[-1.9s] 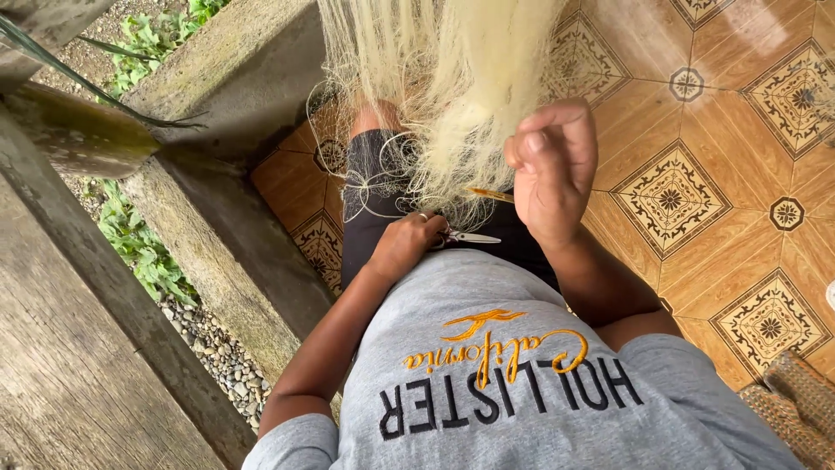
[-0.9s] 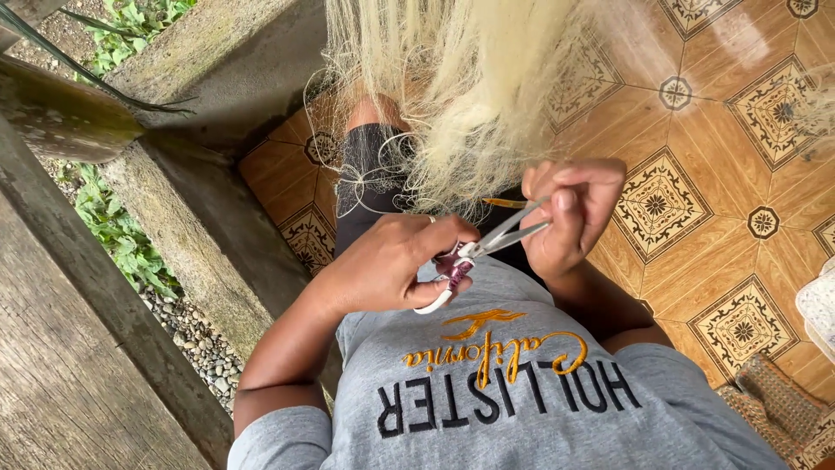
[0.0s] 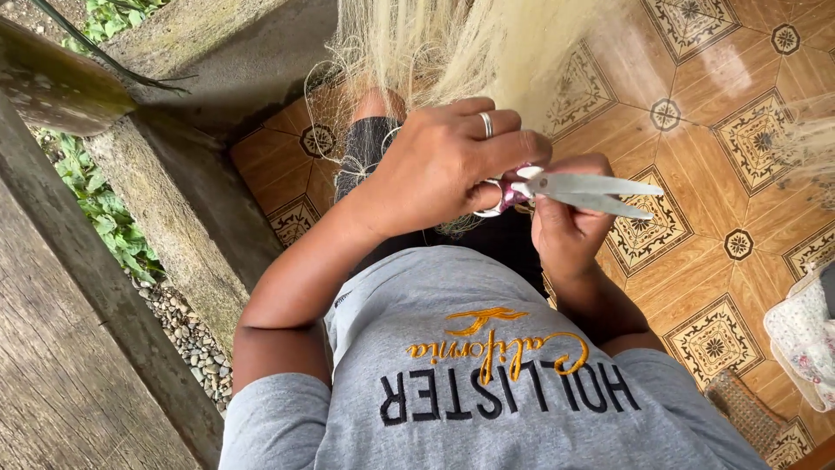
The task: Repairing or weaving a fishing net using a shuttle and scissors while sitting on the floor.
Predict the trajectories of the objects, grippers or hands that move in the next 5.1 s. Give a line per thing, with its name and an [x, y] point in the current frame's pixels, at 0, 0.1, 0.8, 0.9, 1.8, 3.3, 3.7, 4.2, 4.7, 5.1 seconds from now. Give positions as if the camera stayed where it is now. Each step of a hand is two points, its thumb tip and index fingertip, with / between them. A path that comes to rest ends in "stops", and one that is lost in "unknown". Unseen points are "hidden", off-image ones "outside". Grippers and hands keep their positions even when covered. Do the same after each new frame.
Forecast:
scissors with purple and white handles: [548, 187] [544, 168] [492, 202] [483, 222] [521, 223] [549, 201] [550, 202] [550, 201] [530, 229] [432, 241]
pale yellow fishing net: [476, 59] [477, 55] [478, 79] [478, 83] [479, 89] [483, 82] [483, 80] [483, 79] [486, 87] [487, 113]
left hand: [527, 189]/[535, 151] [532, 176]/[533, 130] [506, 224]/[482, 186] [489, 242]/[479, 209] [494, 238]/[489, 213] [492, 217]/[493, 199] [487, 215]/[492, 205] [485, 208]/[490, 203] [476, 221]/[484, 215] [404, 246]/[414, 225]
right hand: [540, 188]/[555, 179] [545, 178]/[558, 164] [566, 184]/[564, 182] [553, 195]/[555, 195] [570, 187]/[571, 191] [560, 199]/[567, 208] [560, 201]/[568, 209] [558, 195]/[570, 206] [561, 186]/[559, 189] [616, 162]/[628, 150]

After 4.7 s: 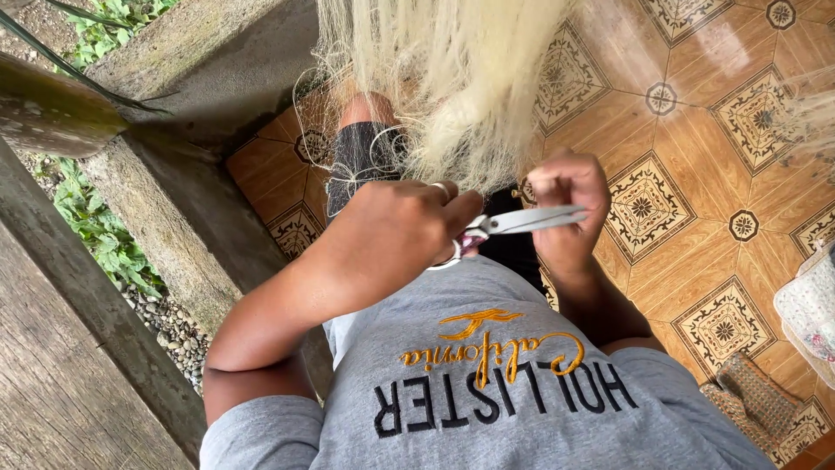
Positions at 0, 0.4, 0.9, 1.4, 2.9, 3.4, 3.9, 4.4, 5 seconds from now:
scissors with purple and white handles: [496, 225] [418, 238] [390, 232] stops
orange netting shuttle: hidden [504, 181] [504, 181] [381, 223] [317, 141] [300, 138] [318, 181] [465, 249] [449, 111]
pale yellow fishing net: [454, 81] [452, 108] [447, 98] [427, 75] [475, 79] [465, 76] [463, 69] [451, 63] [478, 63]
left hand: [453, 218]/[460, 211] [394, 246]/[401, 224] [487, 251]/[493, 188] [411, 221]/[411, 216] [375, 162]/[363, 132] [353, 138]/[357, 138] [370, 163]/[363, 150] [475, 224]/[493, 195] [496, 140]/[492, 116]
right hand: [538, 175]/[537, 178] [585, 148]/[596, 135] [565, 196]/[561, 186] [619, 162]/[616, 152] [591, 113]/[582, 87] [530, 112]/[558, 81] [522, 110]/[548, 76] [483, 186]/[483, 177] [593, 188]/[554, 191]

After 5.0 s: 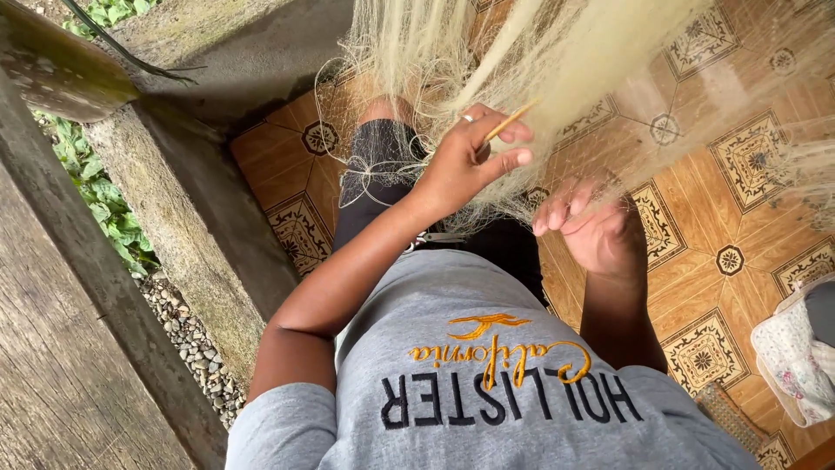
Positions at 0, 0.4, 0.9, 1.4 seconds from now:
orange netting shuttle: [506, 124] [395, 105] [353, 130] [356, 135]
pale yellow fishing net: [522, 78] [514, 98] [507, 107] [498, 110]
left hand: [528, 156]/[527, 132] [422, 116]/[428, 120] [381, 136]/[386, 140] [385, 143]/[399, 131]
right hand: [619, 216]/[579, 214] [634, 174]/[632, 168] [631, 174]/[644, 165] [636, 170]/[643, 163]

